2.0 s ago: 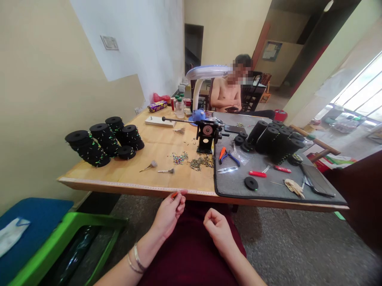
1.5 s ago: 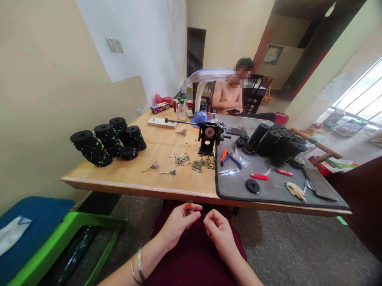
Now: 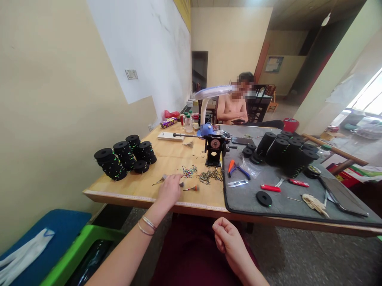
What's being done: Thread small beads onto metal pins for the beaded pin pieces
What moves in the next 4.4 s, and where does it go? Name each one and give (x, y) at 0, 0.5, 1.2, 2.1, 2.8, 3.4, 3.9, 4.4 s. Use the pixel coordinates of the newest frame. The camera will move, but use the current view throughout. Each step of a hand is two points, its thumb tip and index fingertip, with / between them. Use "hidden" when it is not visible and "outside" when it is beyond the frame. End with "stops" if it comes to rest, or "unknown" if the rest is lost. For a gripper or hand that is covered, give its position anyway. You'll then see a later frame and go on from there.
grey pin bundle with white stem: (181, 184) (188, 216) (204, 237) (199, 230) (199, 228) (202, 231) (201, 231) (197, 229)
left hand: (178, 184)/(185, 178) (192, 214)/(190, 214) (211, 236)/(207, 241) (206, 229)/(203, 234) (204, 230)/(202, 234) (206, 234)/(205, 240) (206, 236)/(204, 240) (206, 230)/(206, 235)
right hand: (213, 222)/(217, 230) (211, 224)/(214, 232) (206, 229)/(211, 237) (207, 230)/(211, 238) (205, 231)/(210, 240) (206, 227)/(209, 234) (210, 225)/(214, 234) (206, 229)/(208, 235)

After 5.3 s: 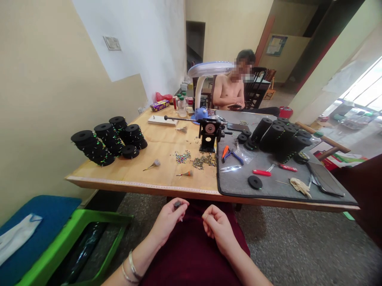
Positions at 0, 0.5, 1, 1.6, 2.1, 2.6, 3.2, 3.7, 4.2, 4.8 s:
grey pin bundle with white stem: (178, 206) (179, 206) (180, 208) (182, 210) (168, 173) (168, 168) stops
left hand: (188, 204)/(188, 204) (194, 204)/(192, 210) (191, 205)/(191, 211) (192, 208)/(191, 215) (170, 173)/(170, 172) (198, 169)/(200, 170) (198, 166)/(201, 170) (201, 204)/(197, 203) (199, 209)/(195, 208) (200, 208)/(195, 207)
right hand: (203, 214)/(207, 219) (201, 216)/(202, 222) (200, 214)/(199, 220) (193, 213)/(193, 216) (205, 203)/(210, 210) (210, 203)/(212, 210) (213, 202)/(214, 208) (207, 209)/(209, 216) (198, 212)/(203, 218) (198, 210)/(203, 217)

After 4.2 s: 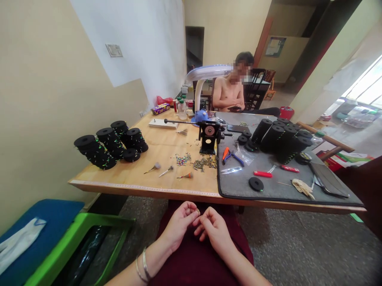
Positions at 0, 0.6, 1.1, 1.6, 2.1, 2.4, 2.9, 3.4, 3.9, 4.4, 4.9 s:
left hand: (199, 212)/(195, 210) (200, 211)/(195, 210) (200, 212)/(195, 210) (199, 212)/(195, 209) (198, 211)/(194, 208) (199, 212)/(194, 209) (197, 212)/(195, 210) (197, 215)/(199, 210) (197, 205)/(194, 210) (180, 200)/(173, 206) (198, 208)/(198, 216)
right hand: (199, 215)/(204, 221) (198, 213)/(203, 221) (198, 213)/(203, 220) (200, 212)/(204, 218) (198, 213)/(202, 220) (197, 213)/(202, 220) (198, 211)/(201, 218) (198, 212)/(201, 218) (201, 216)/(199, 220) (214, 211)/(209, 213) (212, 210)/(207, 202)

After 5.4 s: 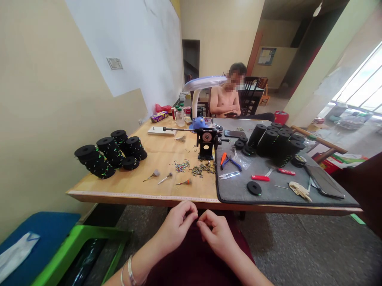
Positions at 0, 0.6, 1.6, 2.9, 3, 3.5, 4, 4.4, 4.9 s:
grey pin bundle with white stem: (167, 177) (167, 177) (173, 187) (191, 224) (190, 224) (191, 225) (192, 225) stops
left hand: (196, 212)/(194, 219) (185, 186)/(190, 183) (177, 191)/(176, 189) (200, 224)/(196, 227) (199, 224)/(195, 227) (200, 225)/(195, 228) (200, 226)/(196, 229) (202, 229)/(197, 232) (202, 228)/(199, 232)
right hand: (199, 222)/(201, 230) (215, 207)/(217, 215) (204, 215)/(208, 223) (199, 222)/(203, 231) (198, 224)/(202, 234) (196, 227)/(199, 236) (197, 224)/(202, 232) (198, 222)/(202, 228) (202, 218)/(205, 224)

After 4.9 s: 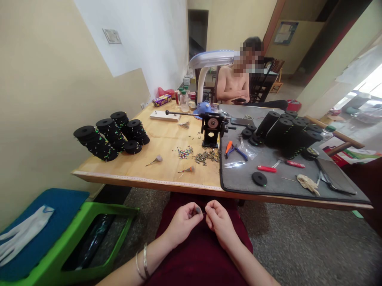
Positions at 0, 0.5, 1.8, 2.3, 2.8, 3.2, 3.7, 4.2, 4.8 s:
orange-banded pin bundle: (189, 169) (189, 169) (189, 169) (189, 169) (189, 169) (189, 169) (192, 168) (197, 204) (198, 209)
grey pin bundle with white stem: (197, 211) (191, 207) (188, 207) (189, 205) (190, 208) (172, 170) (169, 172) stops
left hand: (205, 215)/(201, 217) (201, 205)/(199, 210) (200, 207)/(203, 201) (204, 205)/(203, 210) (200, 206)/(200, 213) (172, 171)/(174, 166) (186, 169)/(194, 165) (204, 207)/(200, 208) (206, 212)/(203, 215)
right hand: (205, 205)/(208, 211) (199, 215)/(204, 220) (211, 209)/(214, 214) (208, 212)/(211, 216) (200, 208)/(201, 208) (208, 202)/(211, 209) (210, 202)/(210, 206) (208, 204)/(210, 210) (202, 205)/(206, 212)

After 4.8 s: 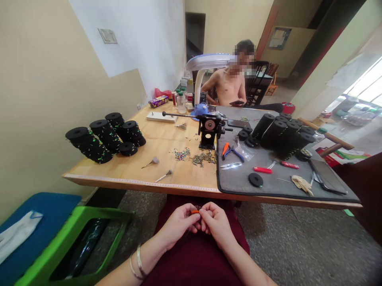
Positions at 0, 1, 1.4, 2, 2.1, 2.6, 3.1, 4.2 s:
orange-banded pin bundle: (195, 211) (192, 207) (193, 208) (195, 212) (195, 212) (190, 211) (184, 204) (182, 205)
left hand: (203, 215)/(200, 217) (200, 210)/(196, 211) (198, 211)/(196, 214) (202, 217)/(200, 218) (201, 217)/(200, 218) (200, 211)/(200, 214) (194, 201)/(194, 205) (197, 206)/(194, 212)
right hand: (199, 207)/(202, 214) (199, 209)/(202, 217) (201, 207)/(203, 215) (205, 203)/(207, 210) (206, 203)/(208, 210) (201, 207)/(204, 212) (200, 220)/(203, 223) (205, 206)/(202, 206)

